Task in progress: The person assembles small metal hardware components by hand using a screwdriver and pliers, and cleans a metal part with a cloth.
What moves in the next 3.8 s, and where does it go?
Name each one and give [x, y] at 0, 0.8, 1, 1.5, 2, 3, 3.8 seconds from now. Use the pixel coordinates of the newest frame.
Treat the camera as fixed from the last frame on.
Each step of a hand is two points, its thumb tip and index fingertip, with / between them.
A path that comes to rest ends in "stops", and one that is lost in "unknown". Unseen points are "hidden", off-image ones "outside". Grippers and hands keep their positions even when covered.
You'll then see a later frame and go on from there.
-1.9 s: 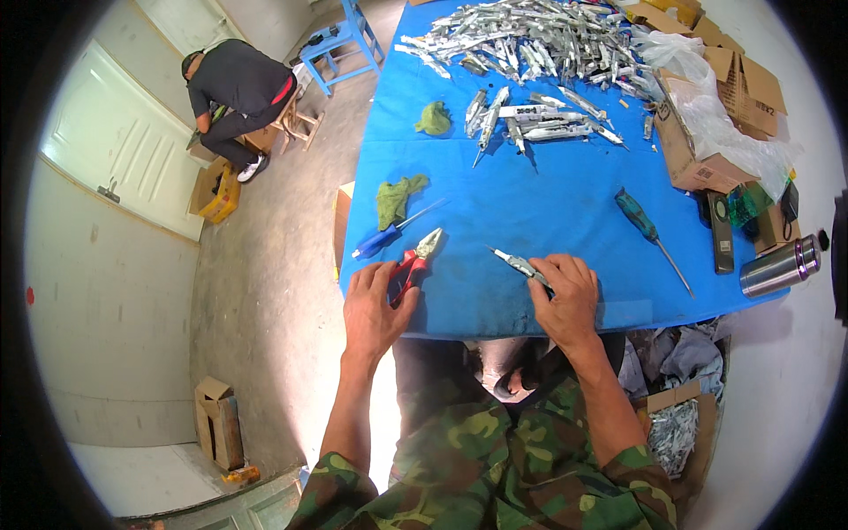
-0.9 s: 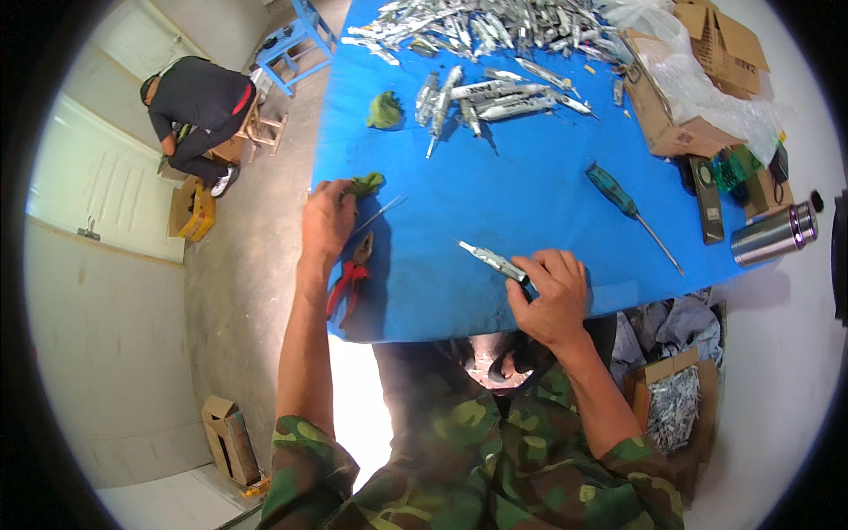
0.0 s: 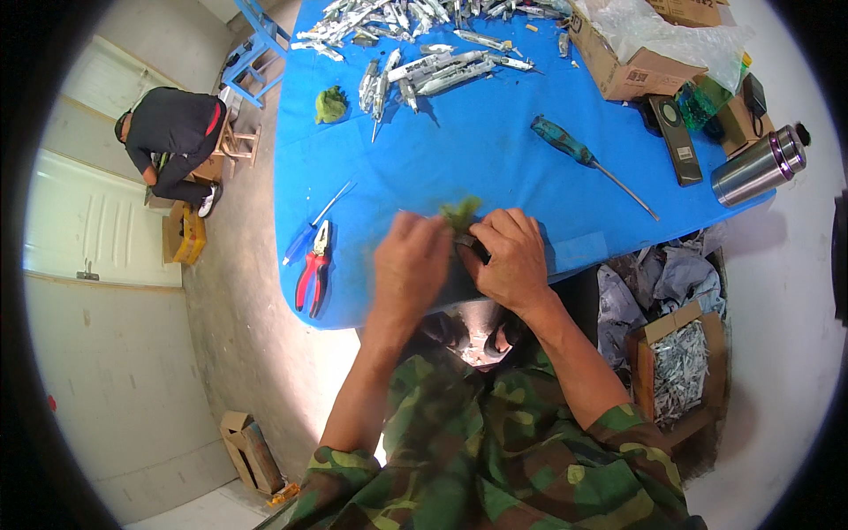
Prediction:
green cleaning cloth: [458, 217] [447, 209] [470, 221] [453, 211] [443, 209] [431, 204] [455, 216]
slender silver metal part: [466, 241] [457, 236] [429, 221] [462, 238] [456, 233] [448, 230] [455, 233]
left hand: [445, 231]/[440, 222] [434, 219]/[427, 217] [456, 235]/[450, 230] [444, 232]/[440, 226] [435, 229]/[430, 224] [419, 215]/[412, 208] [445, 228]/[438, 221]

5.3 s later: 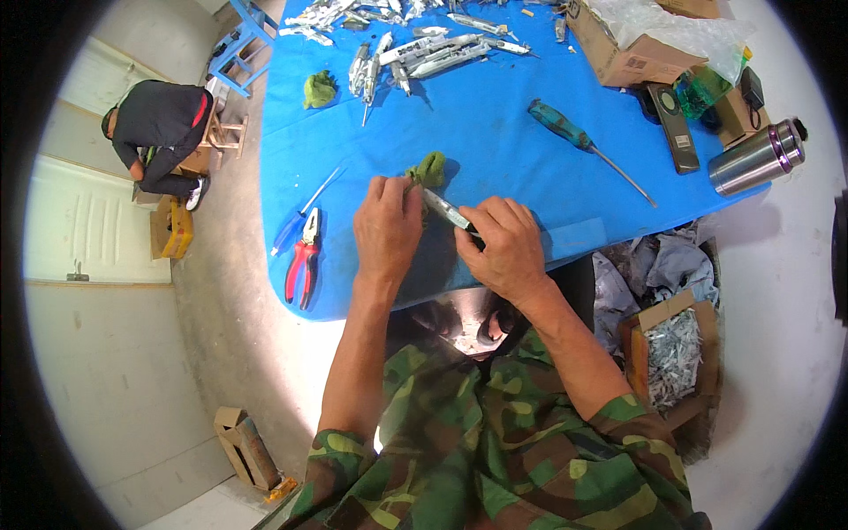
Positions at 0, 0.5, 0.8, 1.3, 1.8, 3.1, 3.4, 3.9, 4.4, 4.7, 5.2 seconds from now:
green cleaning cloth: [427, 174] [432, 180] [456, 197] [445, 188] [433, 187] [438, 194] [446, 193] [450, 197] [428, 199] [403, 191] [394, 186]
slender silver metal part: [447, 211] [447, 212] [426, 194] [457, 222] [450, 218] [453, 220] [461, 225] [460, 224] [442, 223] [436, 217] [431, 214]
left hand: [415, 190]/[407, 183] [422, 192]/[415, 189] [460, 218]/[455, 210] [446, 206]/[438, 205] [430, 205]/[423, 199] [435, 210]/[432, 206] [443, 213]/[437, 212] [447, 218]/[438, 216] [419, 216]/[413, 209] [392, 203]/[386, 196] [382, 198]/[376, 194]

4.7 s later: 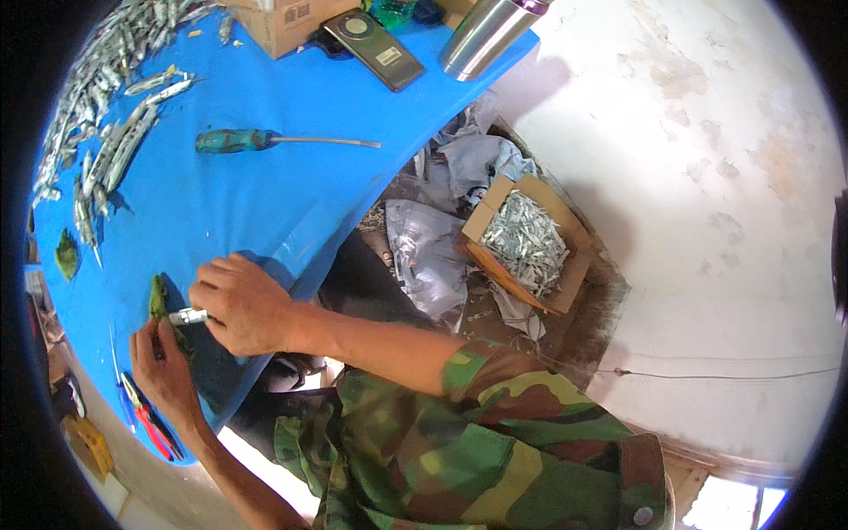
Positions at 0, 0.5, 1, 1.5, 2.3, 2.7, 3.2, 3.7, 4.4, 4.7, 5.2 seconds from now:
green cleaning cloth: [160, 305] [155, 302] [145, 296] [132, 307] [125, 310] [128, 301] [134, 299] [157, 300] [181, 304] [212, 294] [193, 295]
slender silver metal part: [187, 317] [183, 316] [175, 313] [166, 314] hidden hidden [164, 307] [189, 309] [214, 312] [187, 309] [213, 315]
left hand: [160, 324]/[153, 320] [152, 323]/[150, 319] [140, 313]/[139, 312] [125, 324]/[131, 327] [116, 319]/[121, 322] [119, 312]/[125, 312] [126, 314]/[136, 316] [148, 312]/[153, 313] [177, 317]/[172, 311] [225, 318]/[213, 311] [191, 311]/[184, 309]
right hand: [213, 319]/[210, 308] [215, 318]/[212, 313] [198, 313]/[192, 306] [188, 325]/[189, 316] [171, 315]/[180, 314] [170, 310]/[179, 306] [187, 307]/[183, 299] [219, 311]/[209, 294] [234, 320]/[230, 305] [244, 322]/[236, 310] [233, 322]/[228, 309]

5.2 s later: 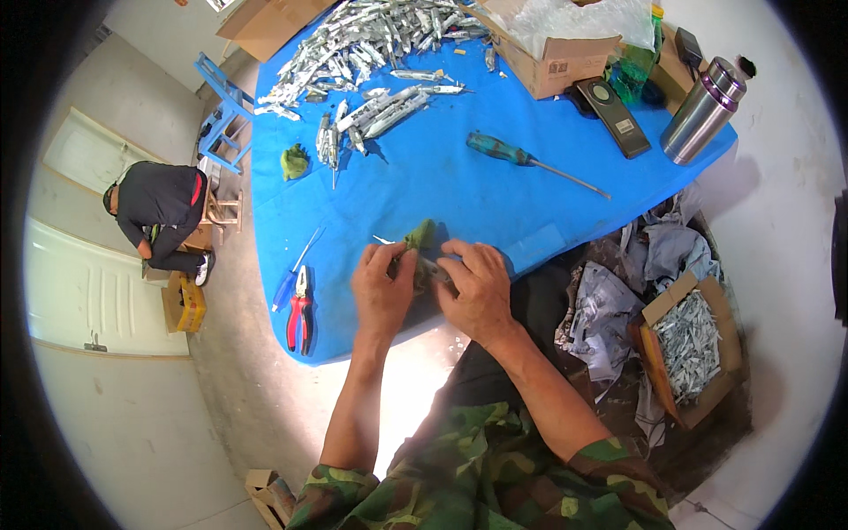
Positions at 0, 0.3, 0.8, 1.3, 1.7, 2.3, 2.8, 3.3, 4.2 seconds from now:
green cleaning cloth: [419, 244] [444, 249] [403, 235] [432, 246] [407, 236] [415, 234] [437, 248] [408, 232] [412, 232]
slender silver metal part: [428, 266] [405, 253] [423, 265] [401, 254] [427, 262] [429, 263] [407, 250] [426, 258] [434, 260]
left hand: [409, 253]/[404, 249] [437, 269]/[433, 261] [394, 245]/[388, 240] [434, 267]/[429, 259] [398, 246]/[393, 242] [402, 244]/[396, 238] [431, 265]/[424, 258] [394, 241]/[388, 238] [400, 238]/[396, 236]

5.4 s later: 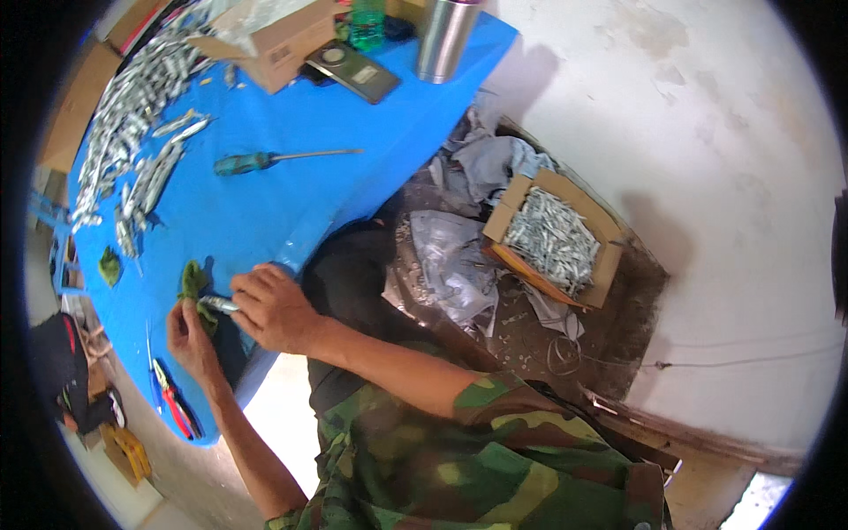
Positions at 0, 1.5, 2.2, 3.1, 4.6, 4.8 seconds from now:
green cleaning cloth: [196, 289] [188, 288] [236, 284] [202, 286] [198, 285] [192, 286]
left hand: [185, 303]/[189, 299] [180, 300]/[183, 298] [237, 305]/[229, 298] [200, 300]/[195, 299] [196, 298]/[191, 297] [190, 299]/[184, 300]
right hand: [239, 316]/[241, 302] [242, 312]/[240, 303] [254, 300]/[249, 294] [245, 304]/[241, 298] stops

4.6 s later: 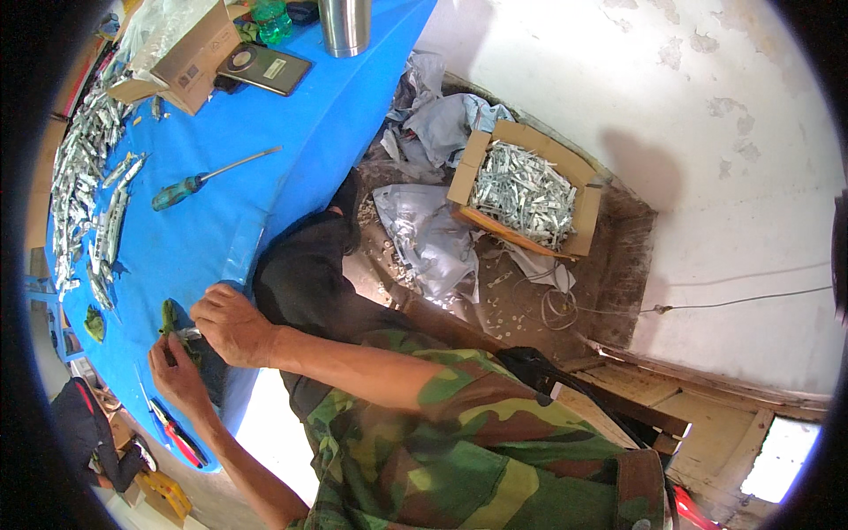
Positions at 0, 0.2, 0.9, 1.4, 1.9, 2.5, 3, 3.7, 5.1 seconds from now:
green cleaning cloth: [170, 322] [166, 324] [176, 325] [185, 316] [173, 343] [131, 366] [131, 366] [131, 366] hidden
teal-handled screwdriver: [207, 178] [207, 178] [207, 178] [207, 178] [207, 178] [207, 178] [207, 178] [207, 178] [192, 192]
left hand: [169, 335]/[166, 335] [165, 338]/[162, 339] [171, 342]/[166, 341] [192, 335]/[185, 333] [173, 359]/[169, 362] [139, 408]/[128, 408] [187, 426]/[175, 430] [148, 389]/[130, 385] [170, 232]/[163, 213]
right hand: [206, 335]/[204, 329] [207, 333]/[204, 328] [212, 326]/[211, 326] [216, 318]/[209, 317] [220, 316]/[210, 313] [220, 315]/[213, 311] [219, 316]/[212, 312] [219, 318]/[211, 315] [211, 333]/[205, 328]

